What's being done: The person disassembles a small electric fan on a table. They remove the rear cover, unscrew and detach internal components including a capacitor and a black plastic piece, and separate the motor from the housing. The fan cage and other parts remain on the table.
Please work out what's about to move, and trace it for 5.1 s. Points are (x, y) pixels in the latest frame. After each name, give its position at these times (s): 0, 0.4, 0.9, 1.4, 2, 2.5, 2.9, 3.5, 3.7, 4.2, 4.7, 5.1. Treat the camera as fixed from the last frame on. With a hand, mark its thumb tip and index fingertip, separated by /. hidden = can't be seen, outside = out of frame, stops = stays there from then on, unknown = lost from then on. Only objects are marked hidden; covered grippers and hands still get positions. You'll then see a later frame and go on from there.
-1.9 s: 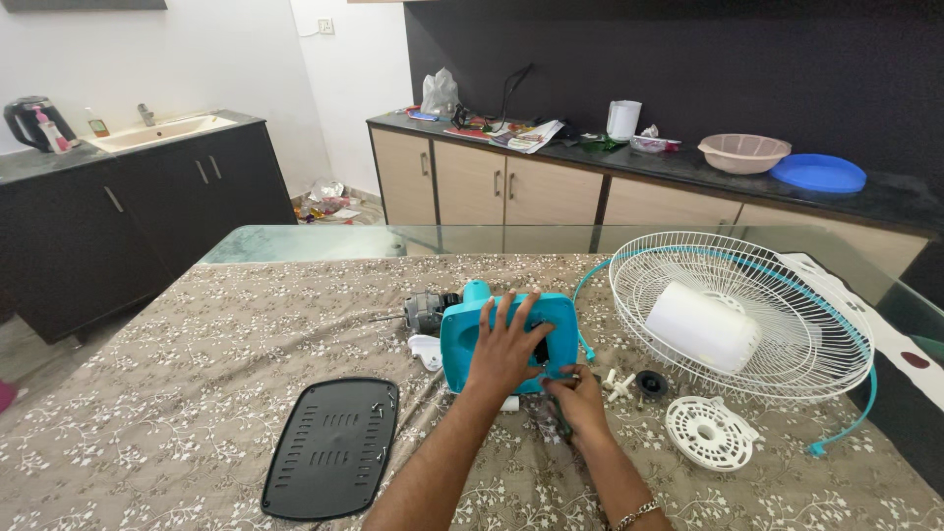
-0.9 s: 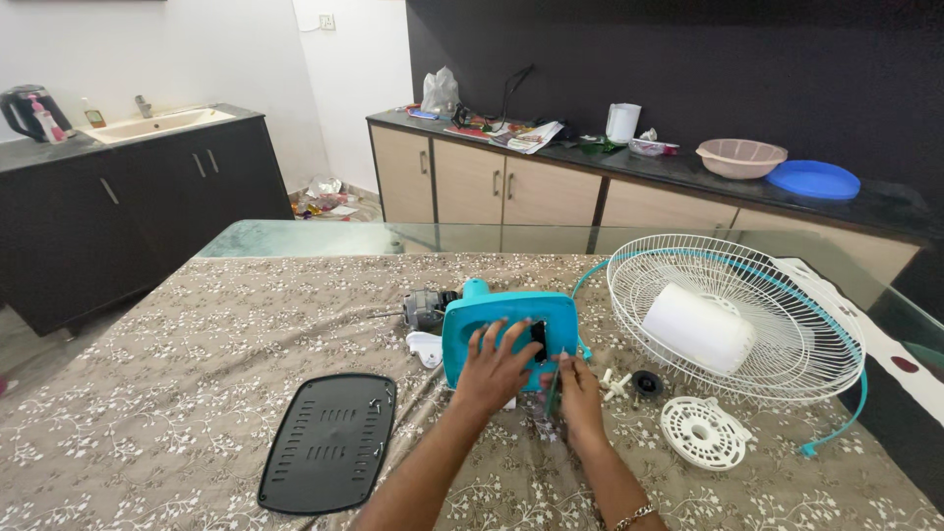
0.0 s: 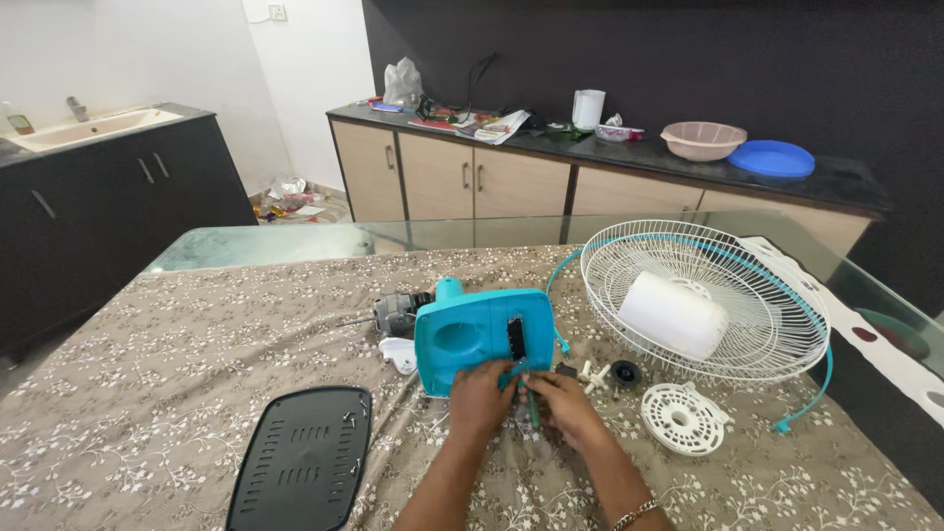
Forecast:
green-handled screwdriver: (533, 406) (541, 406) (536, 405) (539, 402) (544, 406) (546, 388) (546, 374) (528, 371) stops
left hand: (516, 379)/(511, 367) (515, 376)/(509, 367) (510, 378)/(507, 369) (429, 350)/(406, 345) (420, 351)/(428, 355) (418, 353)/(428, 358) stops
right hand: (531, 381)/(521, 380) (538, 379)/(521, 388) (529, 378)/(517, 385) (530, 377)/(527, 379) (535, 382)/(530, 378) (538, 385)/(530, 374) (526, 379)/(549, 372) (518, 374)/(534, 379) stops

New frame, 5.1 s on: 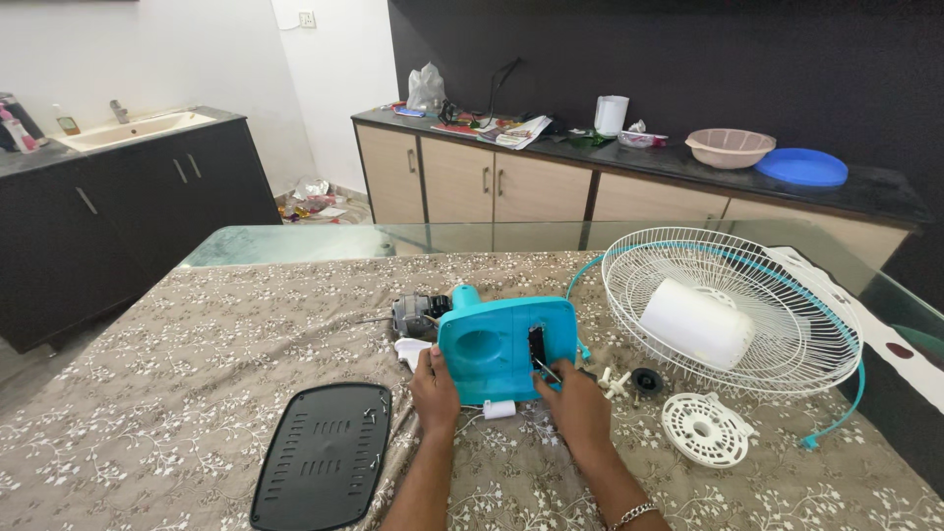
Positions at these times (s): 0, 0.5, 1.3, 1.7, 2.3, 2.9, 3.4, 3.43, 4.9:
green-handled screwdriver: (550, 373) (550, 370) (533, 381) (501, 387) (451, 425) (517, 381) (568, 363) (567, 362) (574, 370)
left hand: (436, 348)/(445, 355) (436, 348)/(445, 354) (448, 352)/(435, 353) (478, 409)/(483, 386) (368, 466)/(370, 459) (368, 472)/(367, 462) (419, 392)/(413, 382) (432, 391)/(426, 380) (511, 426)/(509, 409)
right hand: (537, 379)/(552, 377) (541, 383)/(550, 369) (518, 382)/(519, 381) (488, 394)/(487, 398) (435, 441)/(432, 442) (501, 389)/(502, 392) (538, 369)/(561, 352) (534, 371)/(558, 351) (524, 363)/(548, 350)

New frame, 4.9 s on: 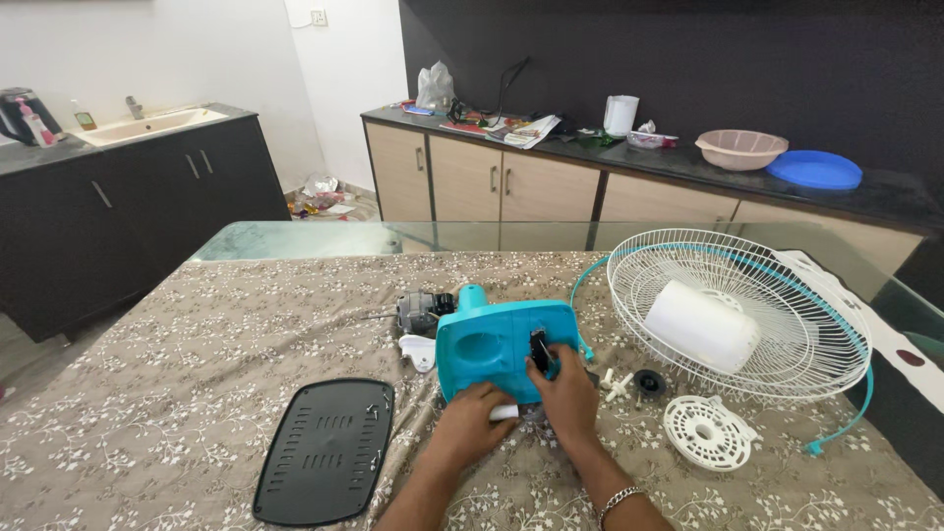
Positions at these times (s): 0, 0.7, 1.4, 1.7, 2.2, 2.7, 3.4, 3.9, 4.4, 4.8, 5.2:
green-handled screwdriver: (577, 369) (589, 371) (590, 364) (590, 361) (590, 356) (587, 359) (581, 364) (580, 367) (561, 381) stops
black switch block: (540, 351) (539, 349) (541, 346) (542, 349) (547, 347) (539, 340) (538, 343) (537, 347) (528, 350) (515, 353) (517, 350)
small white capacitor: (503, 413) (499, 398) (493, 396) (496, 398) (493, 405) (489, 411) hidden hidden hidden hidden hidden
left hand: (514, 423)/(511, 406) (510, 409)/(508, 391) (505, 398)/(502, 389) (506, 395)/(502, 385) (547, 372)/(519, 333) (549, 345)/(532, 323) (543, 348)/(533, 325) (533, 350)/(528, 328) (522, 354)/(509, 341) (507, 357)/(492, 346) (507, 356)/(492, 342)
right hand: (527, 360)/(551, 348) (528, 362)/(552, 348) (528, 352)/(554, 345) (529, 352)/(551, 345) (569, 341)/(588, 326) (569, 357)/(578, 343) (564, 360)/(574, 341) (563, 360)/(572, 343) (544, 372)/(548, 355) (537, 369)/(536, 358) (539, 366)/(538, 356)

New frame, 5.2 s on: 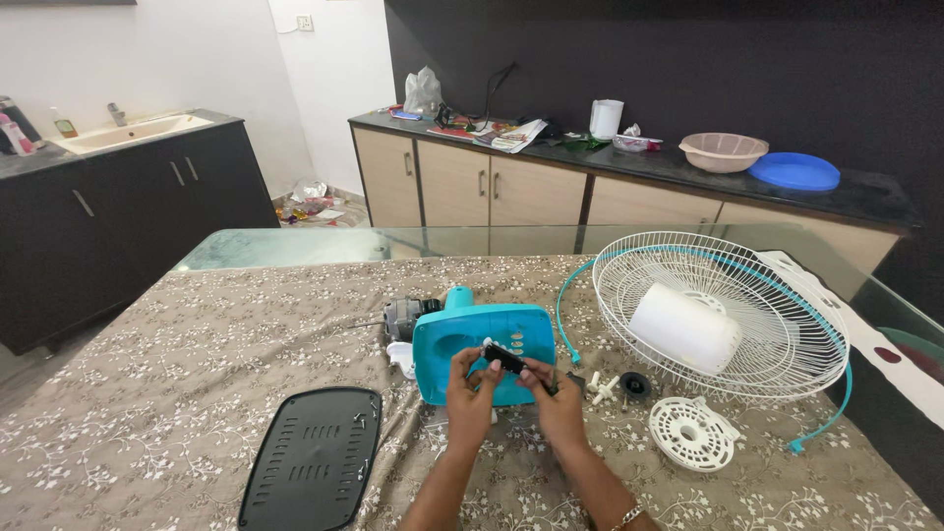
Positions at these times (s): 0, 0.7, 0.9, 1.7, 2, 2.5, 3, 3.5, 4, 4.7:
teal plastic fan base: (484, 353) (484, 353) (484, 353) (484, 353) (484, 353) (481, 345) (487, 346) (561, 314) (573, 328) (642, 344)
green-handled screwdriver: (544, 383) (636, 430) (639, 428) (516, 428) (526, 434) (543, 443) stops
black switch block: (504, 358) (591, 427) (591, 435) stops
left hand: (495, 365)/(480, 351) (469, 437)/(465, 409) (470, 436)/(468, 413) (445, 392)/(433, 387) (384, 367)/(377, 372) (415, 338)/(368, 328) (414, 329)/(382, 315) (394, 336)/(379, 310) (426, 336)/(417, 291) (385, 310)/(390, 310)
right hand: (527, 374)/(526, 364) (624, 433)/(623, 422) (615, 431)/(626, 409) (522, 429)/(507, 393) (521, 435)/(515, 400) (507, 363)/(547, 316) (541, 311)/(536, 318) (609, 270)/(591, 286) (614, 286)/(602, 299) (681, 292)/(661, 298)

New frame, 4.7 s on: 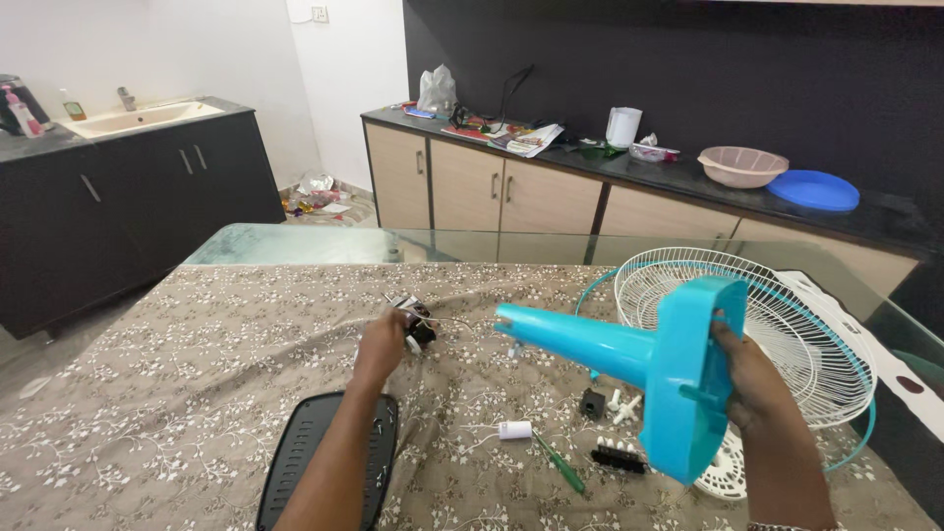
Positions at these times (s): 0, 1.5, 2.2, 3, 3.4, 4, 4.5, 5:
teal plastic fan base: (671, 369) (525, 335) stops
bunch of thin wires: hidden (451, 390) (485, 398) (479, 402) (478, 397) (468, 405) (473, 407) (463, 390)
left hand: (399, 316)/(404, 317) (456, 385)/(453, 363) (476, 394)/(472, 393) (473, 397)/(481, 403) (471, 399)/(477, 405) (467, 400)/(477, 405) (468, 397)/(478, 405) (444, 388)/(454, 400)
right hand: (715, 316)/(691, 320) (533, 344)/(545, 332) (489, 398)/(480, 387) (495, 409)/(490, 398) (501, 385)/(491, 377) (489, 414)/(469, 401) (489, 412)/(482, 396) (495, 407)/(494, 392)

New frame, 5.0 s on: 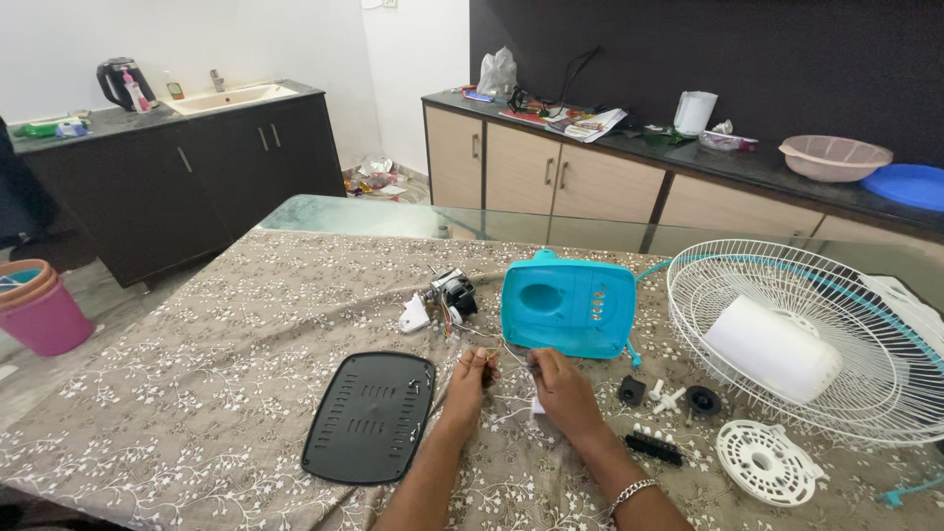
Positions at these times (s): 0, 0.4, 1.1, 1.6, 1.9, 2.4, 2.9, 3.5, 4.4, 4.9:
bunch of thin wires: (501, 355) (508, 366) (514, 372) (512, 365) (516, 366) (514, 367) (518, 366) (508, 366) (499, 366) (509, 368)
left hand: (484, 352)/(493, 365) (497, 361)/(501, 366) (508, 373)/(513, 373) (509, 375)/(511, 365) (509, 375)/(510, 362) (510, 377)/(513, 363) (512, 374)/(516, 363) (505, 372)/(507, 367) (504, 375)/(500, 376) (508, 378)/(507, 380)

